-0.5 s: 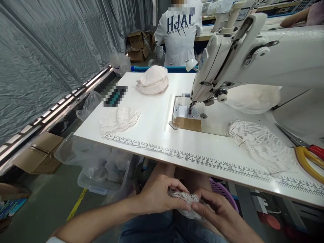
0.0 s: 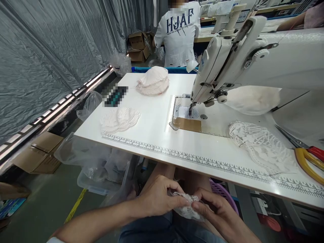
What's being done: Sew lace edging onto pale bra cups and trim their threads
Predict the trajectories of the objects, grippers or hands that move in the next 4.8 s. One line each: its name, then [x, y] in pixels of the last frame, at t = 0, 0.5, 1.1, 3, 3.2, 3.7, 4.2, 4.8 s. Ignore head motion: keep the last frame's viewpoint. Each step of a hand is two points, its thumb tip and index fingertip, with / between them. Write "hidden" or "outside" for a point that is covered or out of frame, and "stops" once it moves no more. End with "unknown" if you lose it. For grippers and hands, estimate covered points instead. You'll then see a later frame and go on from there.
white lace bra cup: [187, 206] [184, 192] [169, 131] [174, 108] [173, 108] [173, 108] [175, 103] [199, 132]
left hand: [191, 202]/[187, 203] [186, 194]/[184, 199] [189, 123]/[184, 122] [189, 117]/[188, 121] [187, 119]/[187, 121] [188, 117]/[187, 121] [195, 116]/[185, 114] [183, 125]/[190, 117]
right hand: [191, 200]/[194, 211] [197, 197]/[190, 199] [193, 126]/[198, 137] [199, 132]/[192, 123] unknown

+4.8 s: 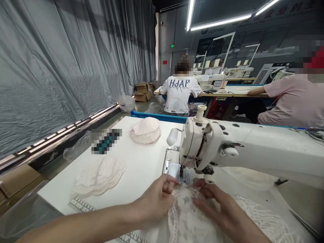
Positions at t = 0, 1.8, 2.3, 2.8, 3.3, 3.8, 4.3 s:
white lace bra cup: [188, 215] [192, 182] [193, 182] [192, 177] [192, 174] [193, 178] [195, 176]
left hand: [169, 197]/[178, 186] [174, 183]/[176, 188] [175, 185]/[177, 189] [176, 184]/[182, 184] [178, 179]/[183, 178] [176, 180]/[181, 178] [173, 178]/[178, 175]

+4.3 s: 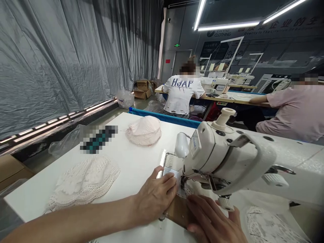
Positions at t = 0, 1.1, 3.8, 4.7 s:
white lace bra cup: [271, 227] [271, 227] outside outside

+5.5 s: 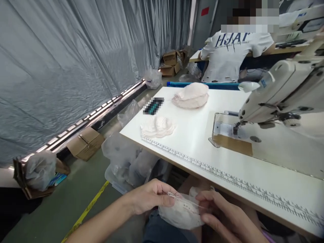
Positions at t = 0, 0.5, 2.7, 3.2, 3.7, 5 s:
white lace bra cup: [180, 211] [197, 227] outside [188, 199] [211, 237] outside
white lace bra cup: [181, 213] [198, 229] outside [190, 199] [214, 240] outside
left hand: [181, 201]/[186, 200] [190, 226]/[191, 221] [199, 235]/[184, 237] [192, 190]/[184, 198] [207, 242]/[201, 218] outside/[201, 242]
right hand: [203, 217]/[196, 203] [203, 239]/outside unknown

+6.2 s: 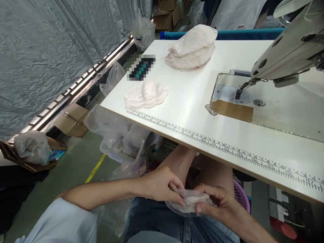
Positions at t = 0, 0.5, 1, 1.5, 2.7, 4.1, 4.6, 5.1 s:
white lace bra cup: [189, 202] [190, 199] [187, 200] [187, 200] [182, 205] [185, 205] [186, 204] [187, 198]
white lace bra cup: [191, 203] [192, 200] [187, 200] [186, 201] [183, 205] [188, 206] [188, 205] [188, 199]
left hand: [187, 208]/[185, 199] [176, 202]/[185, 199] [174, 201]/[183, 191] [175, 212]/[181, 198] [182, 211]/[177, 204] [188, 207]/[181, 203] [192, 204]/[184, 201] unknown
right hand: [193, 206]/[192, 203] [193, 204]/[197, 207] [196, 197]/[199, 201] [189, 201]/[194, 205] [191, 207]/[190, 209] [188, 200]/[193, 209] [189, 198]/[195, 203] [197, 190]/[200, 198]

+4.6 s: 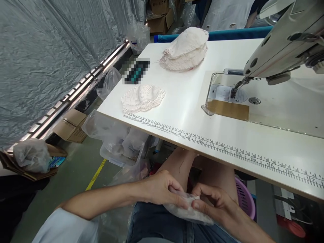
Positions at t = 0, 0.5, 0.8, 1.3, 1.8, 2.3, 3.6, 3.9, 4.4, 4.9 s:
white lace bra cup: [187, 209] [189, 201] [188, 201] [186, 199] [182, 180] [161, 123] stops
white lace bra cup: [189, 210] [189, 203] [188, 202] [188, 200] [214, 197] [279, 213] [242, 209] [250, 212] [238, 202] [242, 212]
right hand: [190, 202]/[197, 208] [197, 194]/[201, 201] [195, 193]/[198, 200] [194, 197]/[195, 192] [236, 195]/[229, 197] [284, 192]/[269, 195] unknown

